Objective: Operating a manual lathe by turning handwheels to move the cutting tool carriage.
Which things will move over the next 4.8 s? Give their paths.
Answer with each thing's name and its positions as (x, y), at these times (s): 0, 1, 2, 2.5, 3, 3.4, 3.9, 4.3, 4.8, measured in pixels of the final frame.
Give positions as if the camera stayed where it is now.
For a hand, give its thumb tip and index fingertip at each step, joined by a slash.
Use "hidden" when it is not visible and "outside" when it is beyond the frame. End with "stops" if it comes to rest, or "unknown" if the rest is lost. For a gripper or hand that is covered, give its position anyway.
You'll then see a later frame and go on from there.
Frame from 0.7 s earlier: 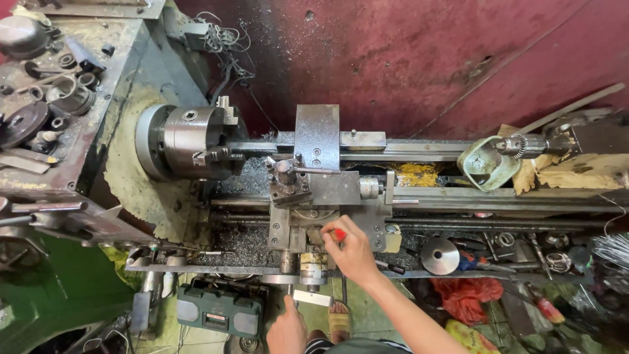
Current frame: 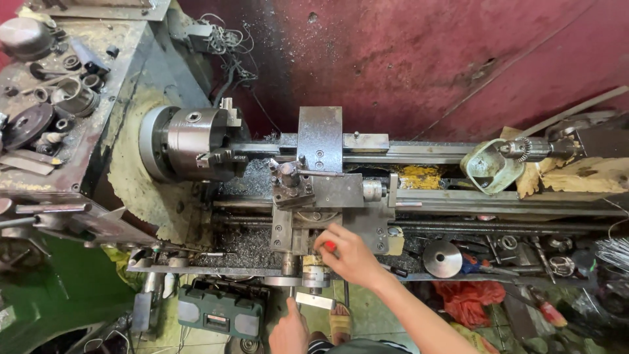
small paintbrush with red-tipped handle: (324, 245) (320, 248) (324, 242) (347, 234) (324, 243) (351, 240) (532, 204) (512, 184) (507, 180)
right hand: (320, 250)/(318, 249) (316, 251)/(315, 251) (321, 245)/(317, 245) (343, 233)/(338, 233) (320, 243)/(317, 242) (349, 237)/(346, 238) (536, 206)/(542, 202) (510, 188)/(512, 184) (506, 179)/(512, 178)

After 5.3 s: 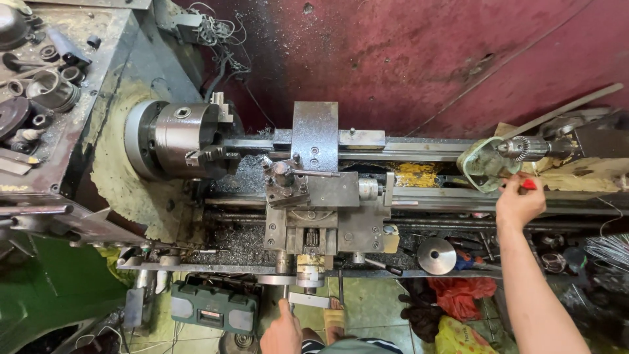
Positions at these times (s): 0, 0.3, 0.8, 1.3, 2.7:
small paintbrush with red-tipped handle: (514, 178) (510, 178) (509, 177) (501, 172) (526, 196)
right hand: (517, 177)/(518, 173) (514, 176)/(514, 173) (507, 178)/(509, 174) (505, 173)/(506, 169) (537, 201)/(540, 198)

